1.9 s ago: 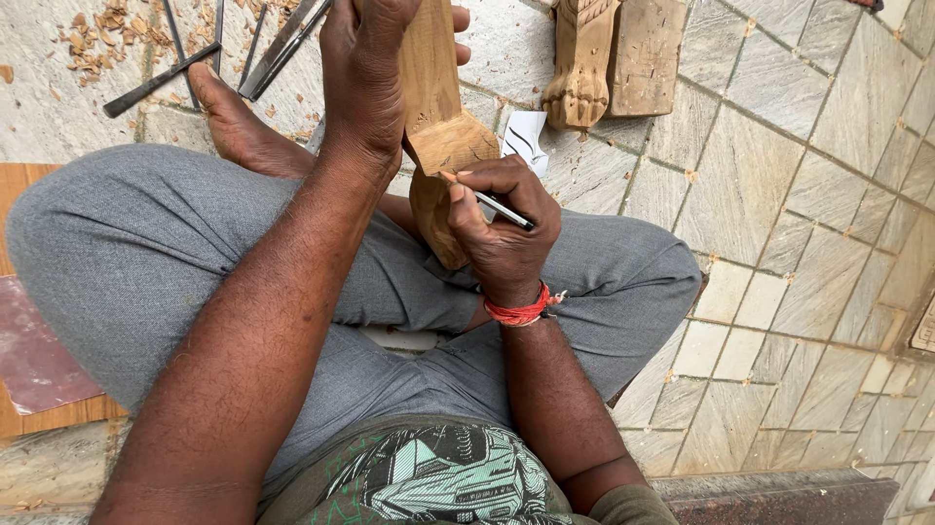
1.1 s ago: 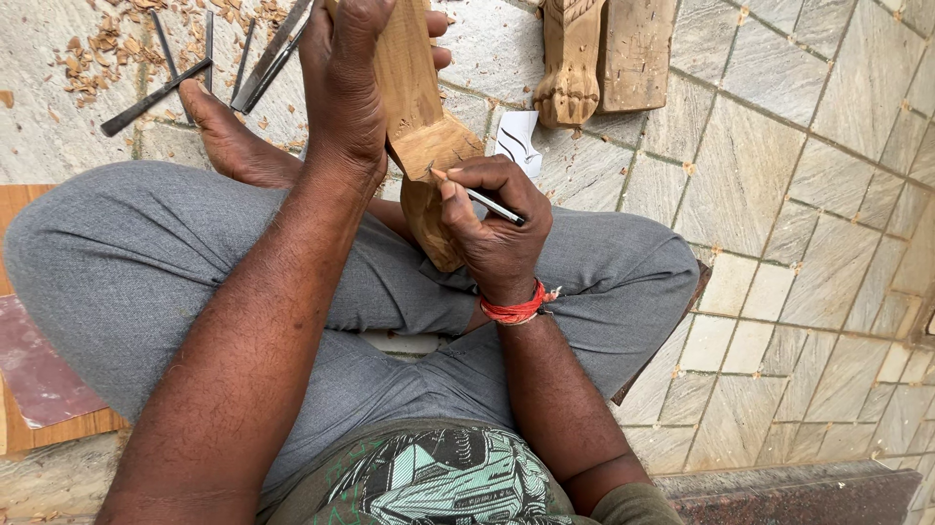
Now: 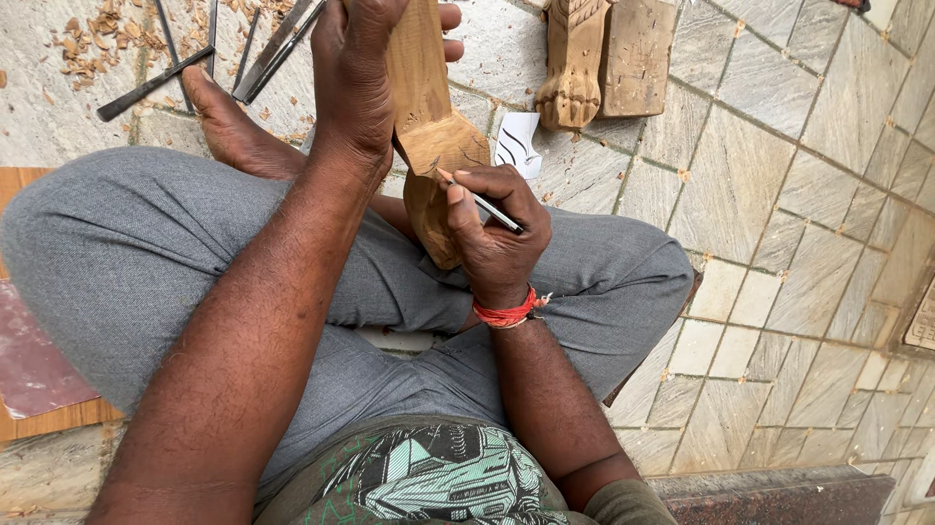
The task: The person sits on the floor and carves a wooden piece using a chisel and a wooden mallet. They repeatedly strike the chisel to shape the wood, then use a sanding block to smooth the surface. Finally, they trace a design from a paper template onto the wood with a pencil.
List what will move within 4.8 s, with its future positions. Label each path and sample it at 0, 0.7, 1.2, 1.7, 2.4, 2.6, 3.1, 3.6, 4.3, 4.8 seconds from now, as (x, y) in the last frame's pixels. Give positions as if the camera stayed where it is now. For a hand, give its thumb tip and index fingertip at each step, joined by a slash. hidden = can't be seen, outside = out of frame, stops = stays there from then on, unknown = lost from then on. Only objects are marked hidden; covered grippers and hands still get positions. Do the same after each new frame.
carved wooden paw leg with pencil lines: (437, 140) (444, 138) (443, 140) (440, 140) (440, 139) (442, 136) (447, 139) (440, 137) (426, 125) (515, 260)
black and silver pencil: (482, 201) (485, 199) (527, 200) (483, 199) (487, 203) (499, 205) (481, 196) (505, 207) (537, 196) (664, 191)
left hand: (379, 4)/outside (387, 15)/outside (375, 19)/outside (370, 21)/(417, 3) (372, 25)/(417, 7) (374, 22)/(419, 9) (377, 28)/(427, 22) (368, 36)/(398, 12) (296, 1)/outside (398, 342)/(410, 245)
right hand: (454, 186)/(462, 179) (459, 188)/(467, 180) (505, 187)/(509, 181) (453, 187)/(466, 179) (459, 189)/(468, 182) (472, 190)/(479, 184) (456, 185)/(465, 177) (480, 190)/(487, 186) (520, 181)/(520, 170) (647, 184)/(636, 164)

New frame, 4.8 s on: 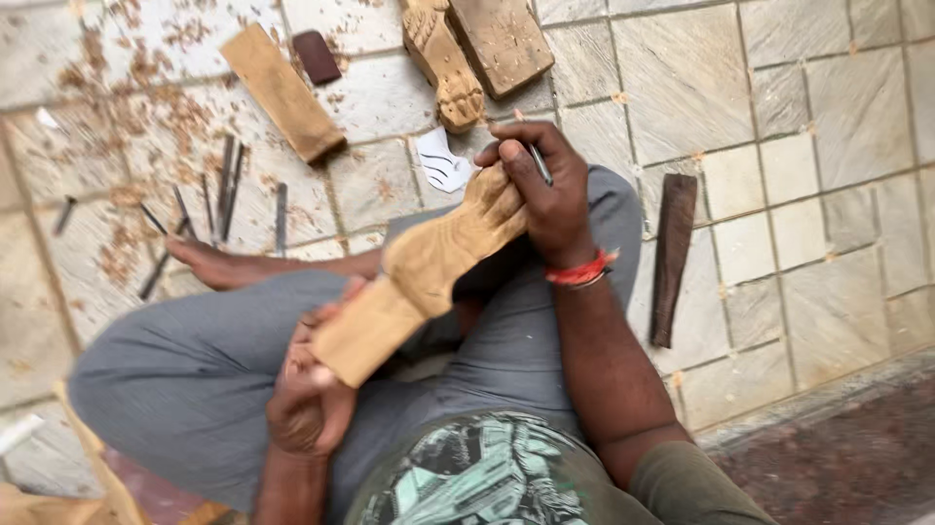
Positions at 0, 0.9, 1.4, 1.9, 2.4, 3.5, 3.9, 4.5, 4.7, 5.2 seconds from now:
carved wooden paw leg with pencil lines: (425, 265) (458, 308) (460, 303) (462, 303) (462, 302) (466, 309) stops
black and silver pencil: (535, 152) (494, 312) (492, 301) (493, 298) (494, 300) (500, 323) (489, 299) (486, 299) (485, 300) (492, 318)
left hand: (335, 365)/(344, 290) (448, 387)/(410, 300) (452, 386)/(414, 299) (453, 387)/(417, 300) stops
right hand: (512, 154)/(503, 142) (475, 313)/(471, 305) (470, 305)/(470, 298) (467, 299)/(468, 291) (472, 302)/(470, 294) (474, 330)/(474, 326) (463, 298)/(467, 291) (465, 300)/(466, 293) (465, 299)/(465, 292) (470, 318)/(473, 316)

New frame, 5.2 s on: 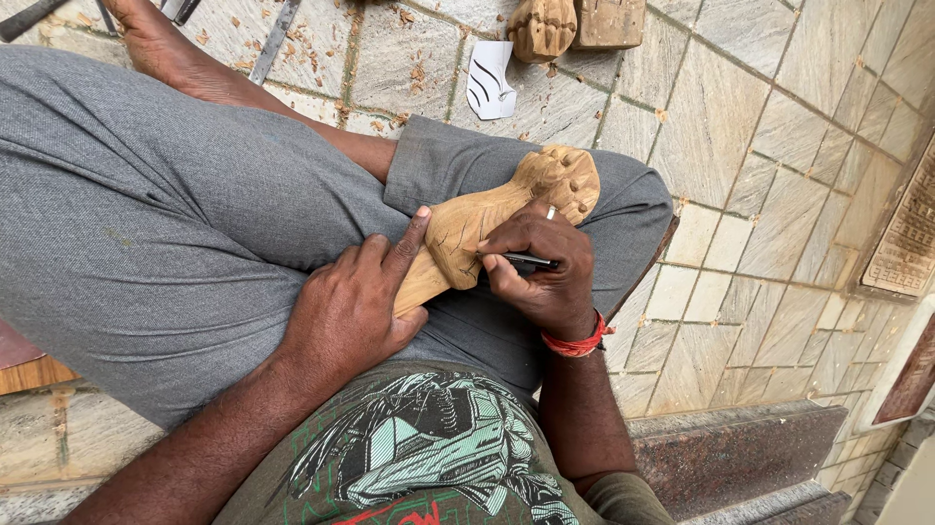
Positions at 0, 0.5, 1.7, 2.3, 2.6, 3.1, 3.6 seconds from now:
black and silver pencil: (513, 257) (517, 238) (516, 254) (504, 268) (512, 258) (515, 239) (512, 260)
right hand: (486, 248)/(492, 247) (489, 229)/(496, 223) (487, 246)/(491, 245) (475, 266)/(480, 258) (485, 252)/(488, 247) (489, 232)/(494, 225) (478, 253)/(484, 252)

